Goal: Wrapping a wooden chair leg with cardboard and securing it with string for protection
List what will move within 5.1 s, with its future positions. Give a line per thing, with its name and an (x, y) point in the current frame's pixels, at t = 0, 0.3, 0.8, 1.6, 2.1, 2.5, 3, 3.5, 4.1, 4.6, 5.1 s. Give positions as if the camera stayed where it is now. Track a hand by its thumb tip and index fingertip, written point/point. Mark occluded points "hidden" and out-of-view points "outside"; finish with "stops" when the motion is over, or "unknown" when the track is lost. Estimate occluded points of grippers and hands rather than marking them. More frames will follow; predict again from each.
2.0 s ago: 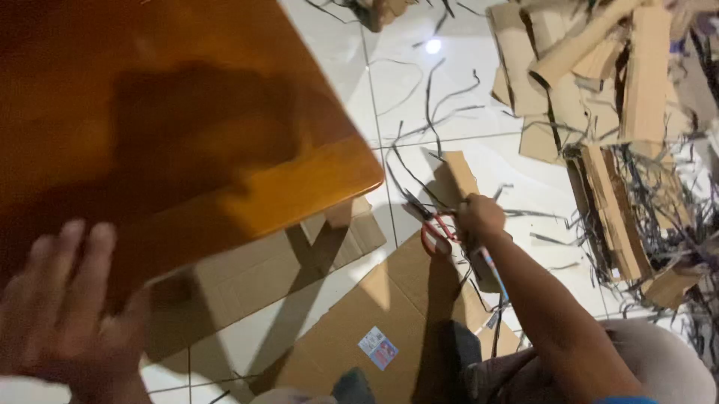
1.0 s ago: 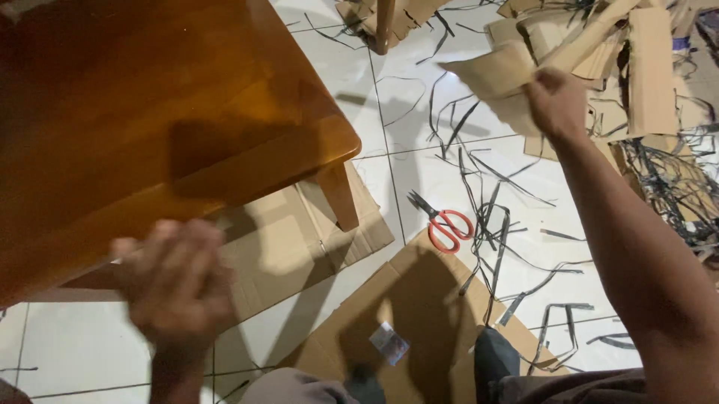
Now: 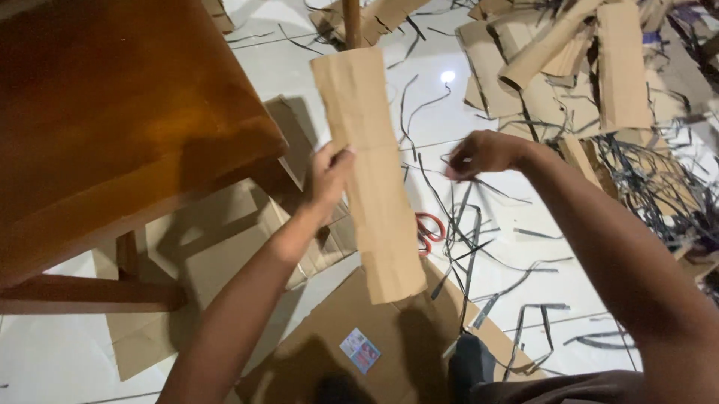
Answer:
long brown cardboard strip: (368, 174) (355, 205) (349, 205) (342, 189) (302, 202) (289, 194) (283, 194) (280, 193) (269, 203) (273, 198) (281, 201)
dark plastic string: hidden hidden hidden hidden hidden hidden hidden hidden hidden (548, 266) (535, 293)
bunch of black string scraps: (466, 233) (466, 233) (471, 225) (540, 221) (540, 221) (540, 221) (540, 221) (540, 221) (540, 221) hidden hidden
left hand: (352, 148)/(354, 153) (349, 168)/(344, 181) (342, 195)/(329, 209) (339, 207)/(339, 202) (306, 221)/(300, 223) (296, 219)/(278, 220) (302, 214)/(287, 196) (307, 193)/(285, 166) (283, 218)/(277, 199) (274, 201)/(290, 198) (275, 198)/(290, 193)
right hand: (458, 174)/(456, 179) (529, 185)/(531, 176) (465, 236)/(442, 211) (399, 219)/(398, 179) (308, 234)/(325, 168) (293, 227)/(306, 168) (294, 216)/(298, 187) (291, 223)/(300, 184) (448, 233)/(451, 227) (533, 225)/(530, 226) (526, 306)/(512, 294)

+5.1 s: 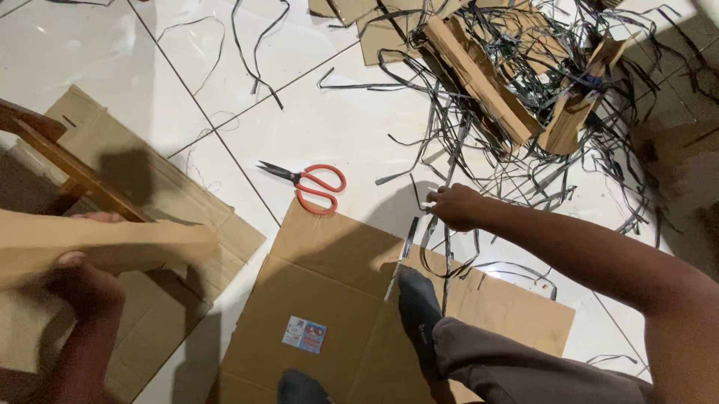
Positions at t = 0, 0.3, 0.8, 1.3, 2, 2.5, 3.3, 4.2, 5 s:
long brown cardboard strip: (95, 245) (86, 246) (99, 246) (83, 240) (114, 232) (38, 281) (92, 247) (88, 249) (90, 254)
dark plastic string: (448, 202) (447, 204) (443, 211) (355, 151) (106, 205) (44, 269) (38, 273) (32, 278) (94, 254)
left hand: (69, 253)/(114, 224) (70, 256)/(112, 224) (69, 260)/(113, 229) (103, 239)/(109, 217) (146, 222)/(128, 206) outside/(23, 257) (28, 253)/(41, 237) (27, 267)/(36, 266) (54, 271)/(58, 282)
right hand: (444, 218)/(429, 211) (445, 209)/(436, 205) (432, 214)/(439, 215) (349, 148)/(347, 146) (61, 199)/(78, 194) (9, 310)/outside (34, 289)/(25, 266) (71, 277)/(72, 245) (111, 239)/(113, 220)

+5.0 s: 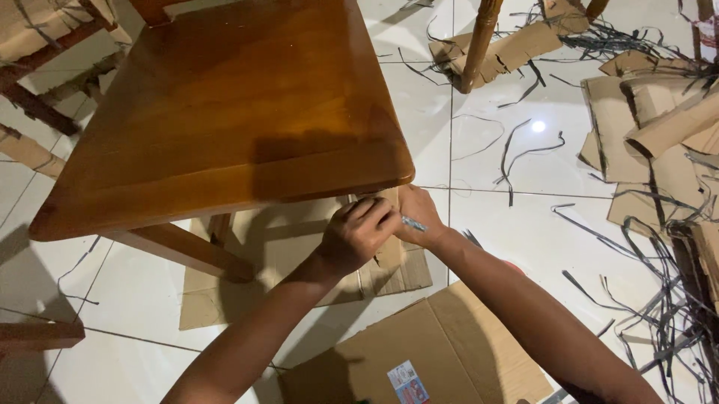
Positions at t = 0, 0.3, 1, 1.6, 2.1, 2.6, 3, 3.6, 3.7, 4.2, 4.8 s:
left hand: (398, 215)/(385, 220) (402, 212)/(385, 222) (402, 210)/(396, 216) (397, 209)/(396, 215) (401, 208)/(396, 215) (399, 210)/(391, 219) (396, 214)/(389, 217) (389, 214)/(387, 218) (389, 214)/(388, 217) (391, 213)/(393, 214) (405, 245)/(386, 231)
right hand: (387, 213)/(391, 203) (398, 217)/(403, 198) (423, 225)/(420, 229) (422, 233)/(425, 238) (413, 241)/(416, 243) (406, 221)/(402, 218) (408, 205)/(408, 206) (403, 220)/(399, 210) (403, 218)/(398, 207) (400, 219)/(397, 208) (406, 210)/(405, 217)

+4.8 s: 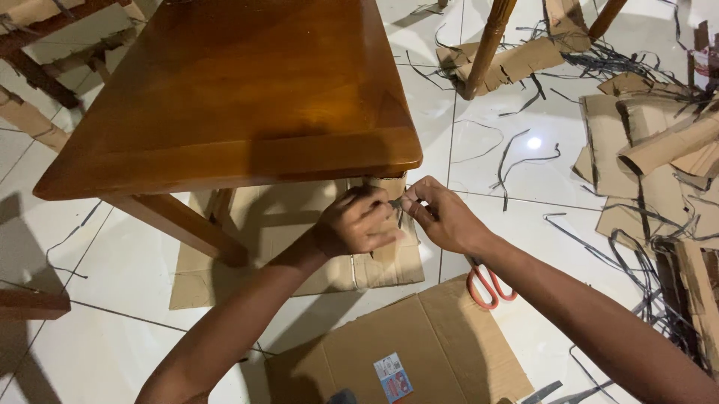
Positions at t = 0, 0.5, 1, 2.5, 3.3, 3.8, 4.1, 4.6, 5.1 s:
left hand: (405, 233)/(387, 220) (400, 212)/(387, 216) (396, 211)/(386, 218) (384, 221)/(383, 221) (385, 220)/(383, 215) (384, 229)/(382, 230) (391, 222)/(389, 217) (392, 214)/(390, 212) (397, 220)/(387, 226)
right hand: (407, 202)/(406, 208) (408, 211)/(407, 206) (414, 208)/(422, 207) (409, 175)/(402, 179) (408, 183)/(402, 202) (396, 167)/(389, 181) (410, 175)/(402, 184) (408, 198)/(408, 193) (404, 203)/(398, 199)

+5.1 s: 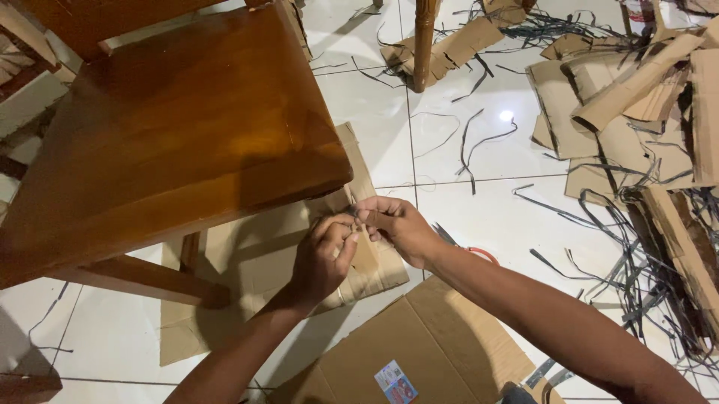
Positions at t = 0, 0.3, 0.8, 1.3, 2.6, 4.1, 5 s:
left hand: (355, 233)/(346, 241) (358, 221)/(349, 230) (345, 216)/(356, 204) (348, 215)/(348, 208) (344, 210)/(345, 208) (336, 213)/(332, 222) (340, 212)/(336, 220)
right hand: (359, 214)/(353, 211) (358, 222)/(351, 208) (357, 217)/(355, 222) (362, 211)/(365, 220) (359, 218)/(358, 214) (366, 220)/(368, 218) (371, 234)/(378, 236)

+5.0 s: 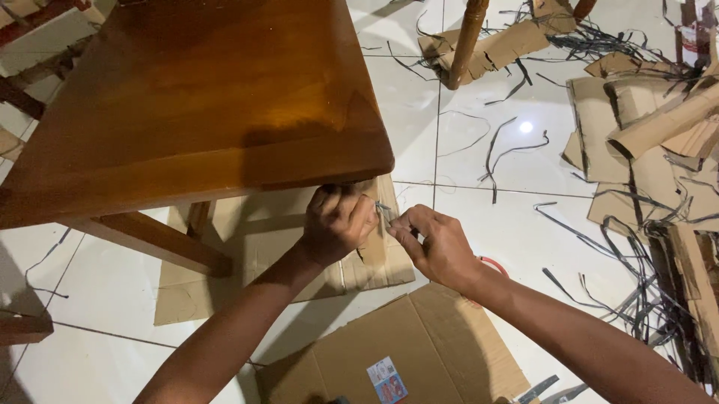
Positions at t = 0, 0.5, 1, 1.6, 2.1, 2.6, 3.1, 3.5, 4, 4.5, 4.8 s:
long brown cardboard strip: (368, 219) (368, 219) (362, 218) (363, 212) (358, 221) (352, 207) (363, 208) stops
thin dark plastic string: hidden hidden hidden hidden hidden hidden (581, 357) (591, 370) (503, 318) (458, 263) (445, 200)
left hand: (366, 201)/(361, 208) (362, 216)/(360, 212) (363, 245)/(354, 214) (370, 240)/(363, 229) (342, 235)/(358, 251) (348, 253)/(341, 246) (392, 323)/(374, 313) (493, 336)/(484, 330) (485, 307)/(476, 311) (415, 271)/(416, 272) (362, 254)/(364, 250)
right hand: (393, 229)/(400, 231) (411, 235)/(412, 229) (380, 253)/(384, 216) (374, 240)/(376, 225) (423, 279)/(417, 253) (546, 348)/(542, 328) (633, 376)/(621, 367) outside/(593, 393) (512, 328)/(508, 321) (472, 267)/(475, 272) (454, 206)/(456, 211)

